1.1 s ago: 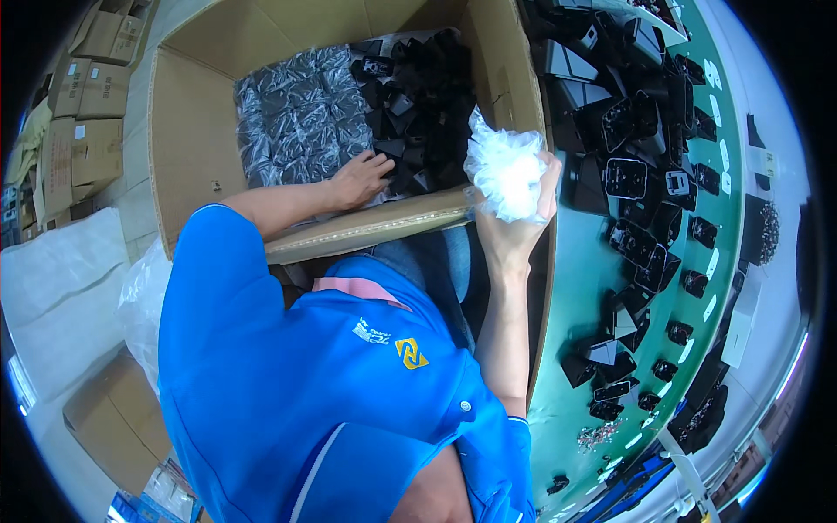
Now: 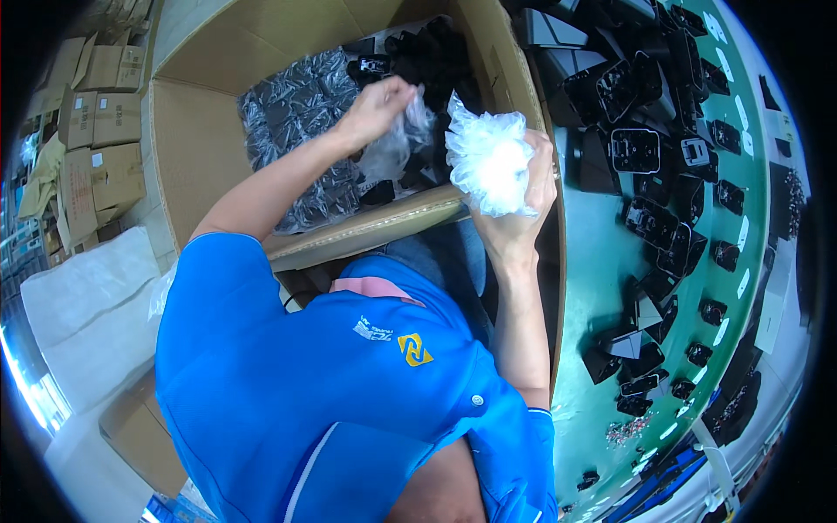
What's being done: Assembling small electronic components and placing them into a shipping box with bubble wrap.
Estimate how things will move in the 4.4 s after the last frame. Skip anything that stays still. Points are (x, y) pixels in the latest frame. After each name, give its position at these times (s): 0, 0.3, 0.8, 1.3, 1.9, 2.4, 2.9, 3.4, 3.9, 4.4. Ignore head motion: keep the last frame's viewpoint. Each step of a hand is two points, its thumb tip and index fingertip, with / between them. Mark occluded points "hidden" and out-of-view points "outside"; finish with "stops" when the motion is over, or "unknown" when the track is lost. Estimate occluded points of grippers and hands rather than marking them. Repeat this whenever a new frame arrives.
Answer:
small bunch of clear plastic bags: (396, 135) (400, 118) (389, 101) (378, 86) (375, 102) (371, 89) (367, 75) (350, 36) (339, 59) (332, 75)
left hand: (408, 100)/(408, 107) (400, 72)/(406, 85) (361, 140)/(366, 132) (390, 54)/(384, 57) (389, 81)/(392, 77) (365, 105)/(363, 103) (371, 41)/(373, 53) (339, 14)/(338, 25) (347, 91)/(351, 84) (331, 40)/(331, 39)

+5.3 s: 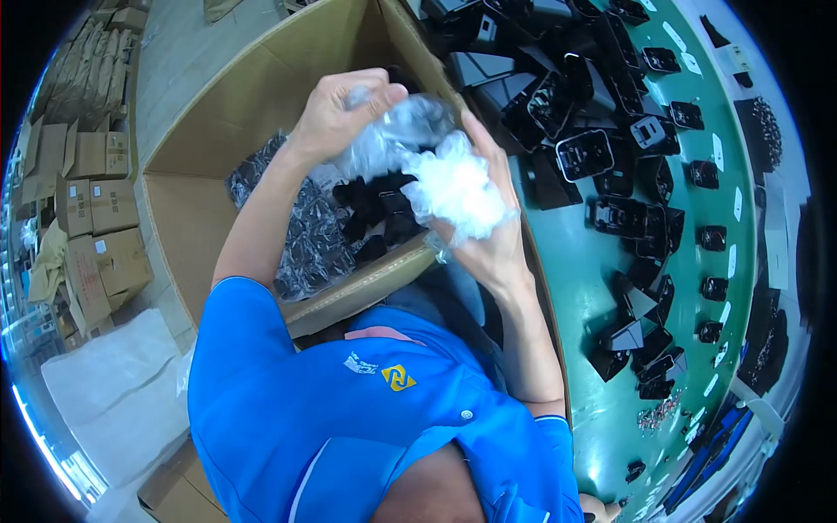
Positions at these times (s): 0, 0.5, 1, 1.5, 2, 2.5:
white bundle of crumpled plastic bags: (458, 190) (470, 227) (452, 189) (460, 200) stops
small bunch of clear plastic bags: (390, 131) (446, 214) hidden hidden hidden hidden
small clear plastic bag: hidden hidden hidden hidden (350, 257) (404, 116)
left hand: (401, 92)/(377, 119) (441, 206)/(522, 191) (344, 251)/(348, 240) (377, 216)/(378, 215) (355, 257)/(356, 249) (388, 120)/(383, 117)
right hand: (419, 214)/(454, 130) (418, 243)/(444, 154) (428, 201)/(429, 169) (429, 215)/(436, 170) (434, 206)/(437, 174) (434, 206)/(441, 171)

